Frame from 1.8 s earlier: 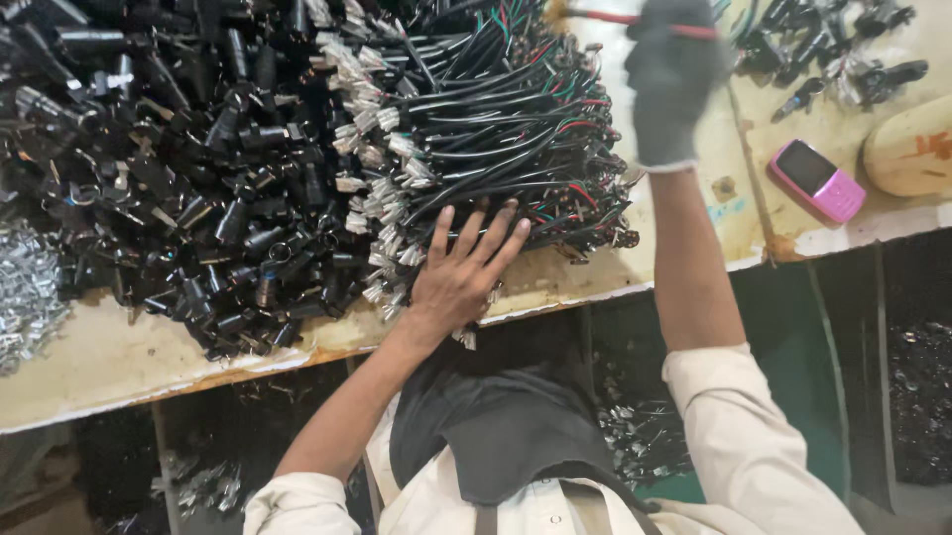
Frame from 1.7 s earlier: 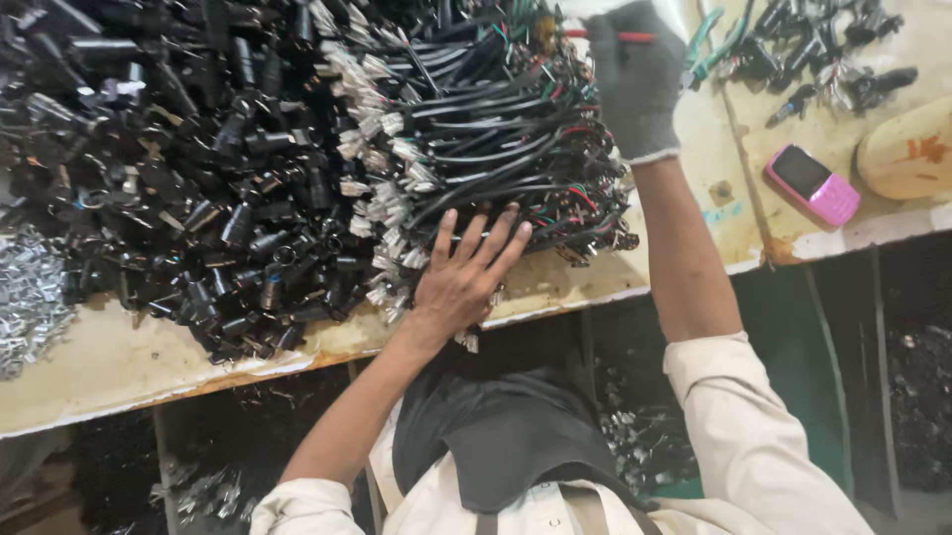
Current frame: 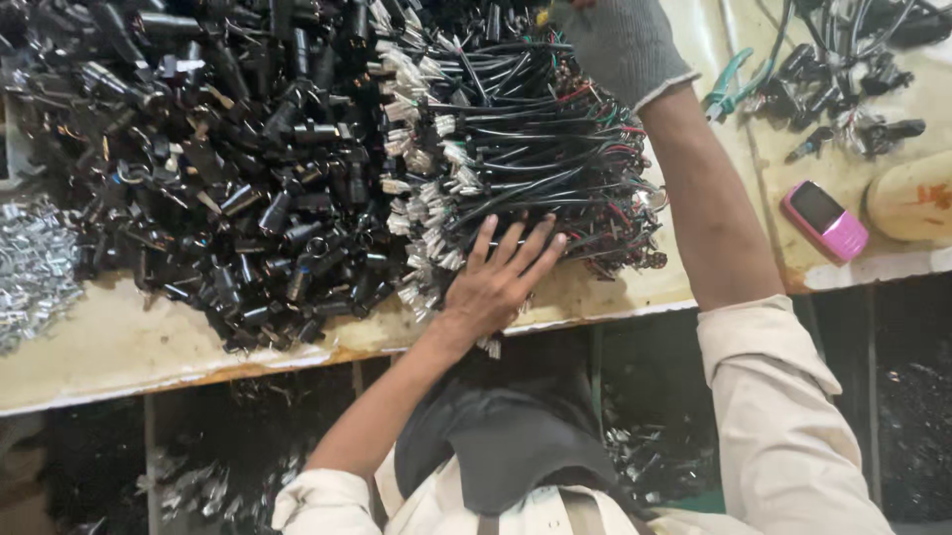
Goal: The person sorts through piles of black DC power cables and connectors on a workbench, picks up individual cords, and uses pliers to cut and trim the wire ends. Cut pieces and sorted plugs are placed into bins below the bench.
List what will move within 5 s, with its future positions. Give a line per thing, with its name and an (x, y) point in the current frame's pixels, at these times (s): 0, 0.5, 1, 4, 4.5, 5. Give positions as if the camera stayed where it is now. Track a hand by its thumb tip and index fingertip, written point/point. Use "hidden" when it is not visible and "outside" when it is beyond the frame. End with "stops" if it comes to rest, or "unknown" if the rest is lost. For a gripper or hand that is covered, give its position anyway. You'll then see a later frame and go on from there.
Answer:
red-handled brush: hidden hidden outside (680, 92) (670, 38) hidden

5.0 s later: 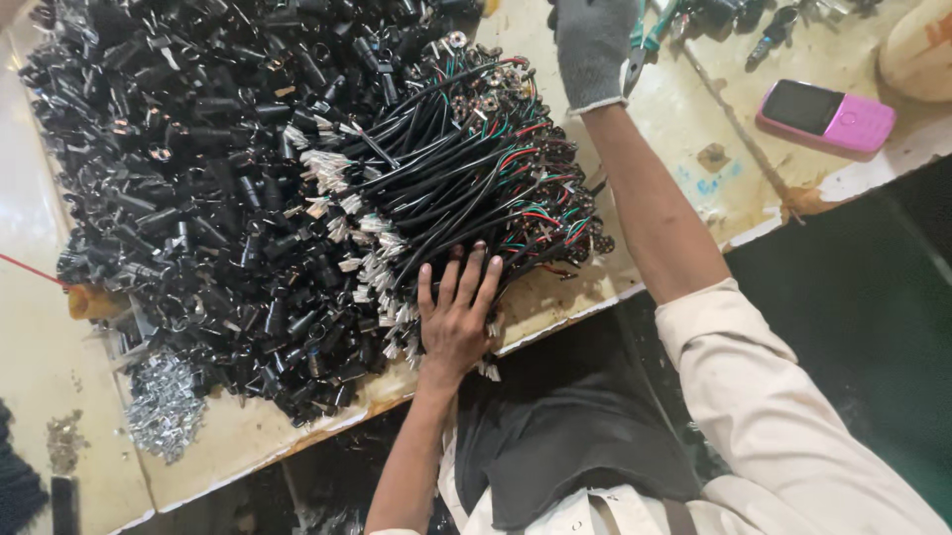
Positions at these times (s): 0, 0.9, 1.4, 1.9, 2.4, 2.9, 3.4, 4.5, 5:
teal-handled pliers: (644, 42) (644, 42) hidden hidden hidden hidden hidden (550, 256) (512, 310)
left hand: (498, 306)/(495, 257) (501, 304)/(495, 256) (501, 304)/(495, 258) (496, 313)/(496, 260) (444, 306)/(447, 269) (476, 421)/(473, 410) (413, 355)/(402, 351) (392, 434)/(384, 426) (347, 375)/(338, 363)

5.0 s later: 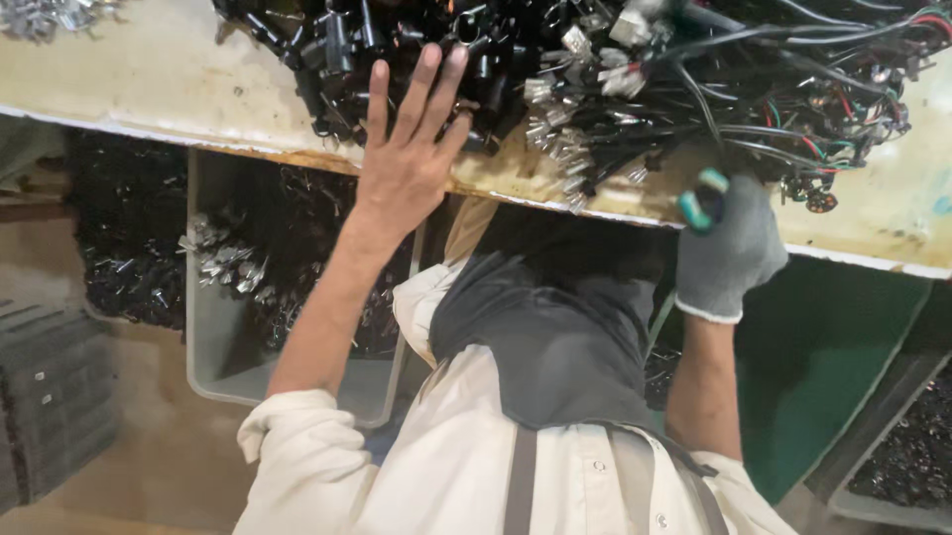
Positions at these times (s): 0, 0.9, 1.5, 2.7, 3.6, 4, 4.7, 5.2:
teal-handled pliers: (702, 201) (663, 257) (742, 212) hidden (711, 210) (706, 225) (607, 265) (680, 223)
black cylindrical connector: hidden (573, 269) (574, 286) (542, 277) stops
black cable with white terminals: (699, 104) (620, 166) (601, 175) (614, 283) stops
black cylindrical connector: hidden (502, 134) (502, 134) (481, 122) (635, 307) (584, 190) (555, 263) (545, 200)
black cable with white terminals: hidden hidden hidden hidden (667, 135) (635, 144) (619, 139) (739, 152)
left hand: (451, 131)/(460, 107) (592, 280)/(602, 243) (575, 304)/(583, 267) (491, 153)/(486, 89) (622, 323)/(637, 296) (604, 203)/(593, 155) (583, 277)/(583, 243) (576, 218)/(569, 170)
right hand: (718, 198)/(725, 192) (608, 267)/(619, 260) (676, 255)/(681, 259) unknown

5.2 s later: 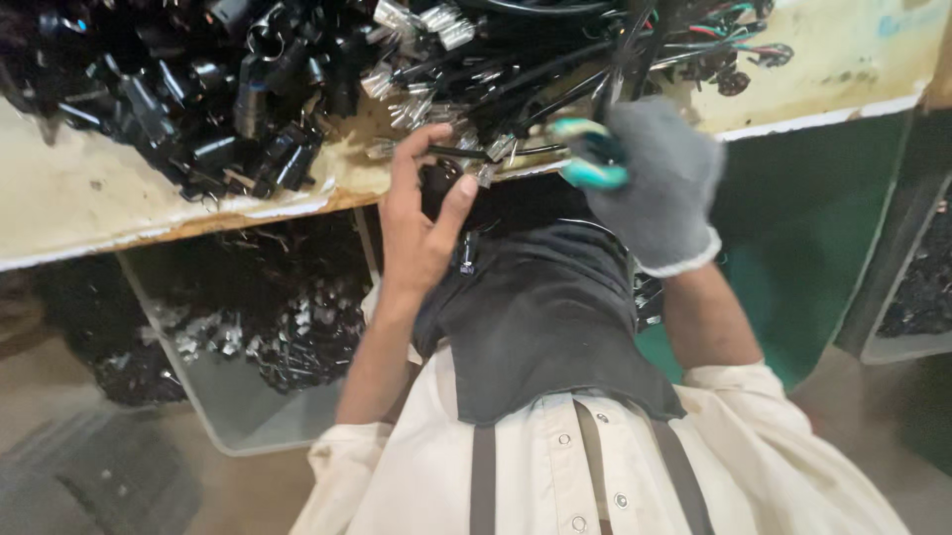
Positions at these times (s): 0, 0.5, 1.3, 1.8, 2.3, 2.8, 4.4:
teal-handled pliers: (591, 153) (562, 191) (570, 214) (685, 202) (890, 184) (584, 159) (608, 139)
black cylindrical connector: (440, 180) (507, 212) (501, 239) (491, 256) (480, 246) stops
black cable with white terminals: (625, 52) (588, 81) (536, 119) (511, 128) (568, 302) (568, 243) (568, 243)
left hand: (484, 185)/(456, 137) (536, 209)/(525, 170) (521, 233)/(526, 208) (500, 260)/(506, 227) (499, 273)/(515, 234) (351, 159)/(329, 121) unknown
right hand: (572, 142)/(606, 120) (586, 187)/(585, 153) (535, 254)/(533, 230) (566, 198)/(557, 207) (778, 171)/(789, 166) (613, 161)/(609, 126) (600, 143)/(611, 114)

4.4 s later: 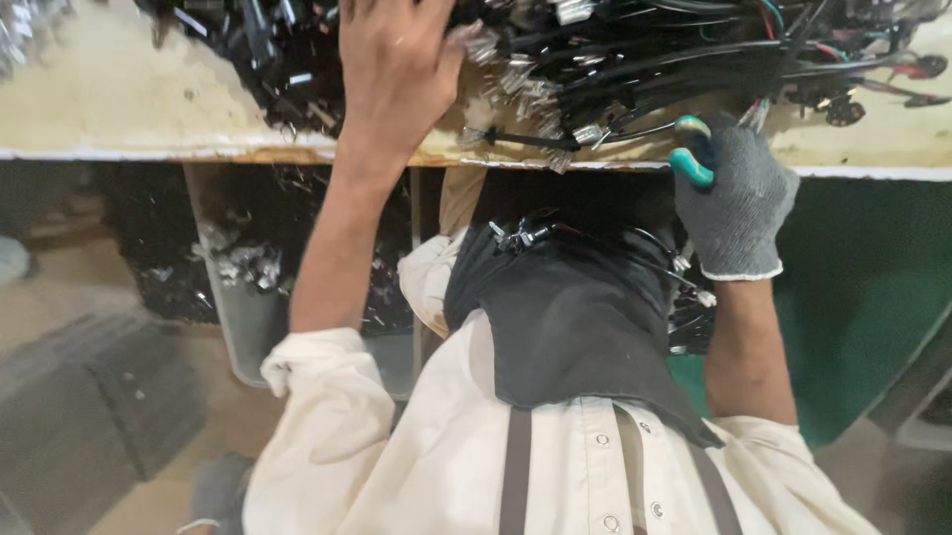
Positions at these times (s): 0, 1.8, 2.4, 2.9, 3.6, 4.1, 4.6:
teal-handled pliers: (692, 152) (870, 117) (815, 124) (776, 129) (800, 130) (646, 254) (782, 232)
black cable with white terminals: hidden (676, 315) (646, 258) (646, 258) hidden hidden hidden
black cylindrical connector: hidden hidden (452, 89) (453, 162) (582, 214) (600, 212) (623, 211)
black cable with white terminals: hidden hidden hidden outside (744, 51) (619, 93) (641, 99)
right hand: (682, 154)/(702, 127) (814, 97)/(836, 63) unknown

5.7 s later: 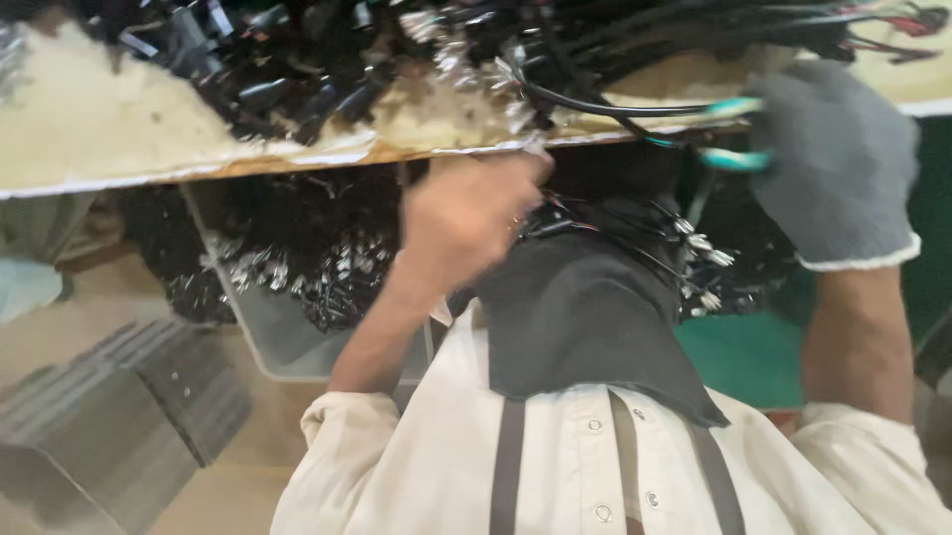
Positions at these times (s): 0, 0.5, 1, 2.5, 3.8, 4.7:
teal-handled pliers: (733, 135) (749, 97) (870, 99) (814, 241) (661, 186) (723, 132)
black cylindrical connector: (565, 235) (544, 225) (544, 225) hidden hidden hidden
black cylindrical connector: hidden (371, 122) (589, 291) (571, 233) (526, 217) (526, 217)
black cable with white terminals: hidden (679, 79) (676, 99) (541, 182) (627, 238) (627, 238)
black cylindrical connector: hidden hidden hidden hidden (351, 44) (477, 194)
black cable with white terminals: hidden hidden hidden hidden (574, 101) outside
left hand: (510, 191)/(516, 167) (390, 121)/(358, 93) (583, 307)/(615, 275) (569, 237)/(593, 219) (393, 76)/(358, 40) (498, 191)/(505, 188)
right hand: (768, 127)/(758, 104) (753, 105)/(785, 74) (744, 134)/(775, 113) (638, 226)/(653, 215) (656, 179)/(673, 131) (693, 121)/(730, 76)

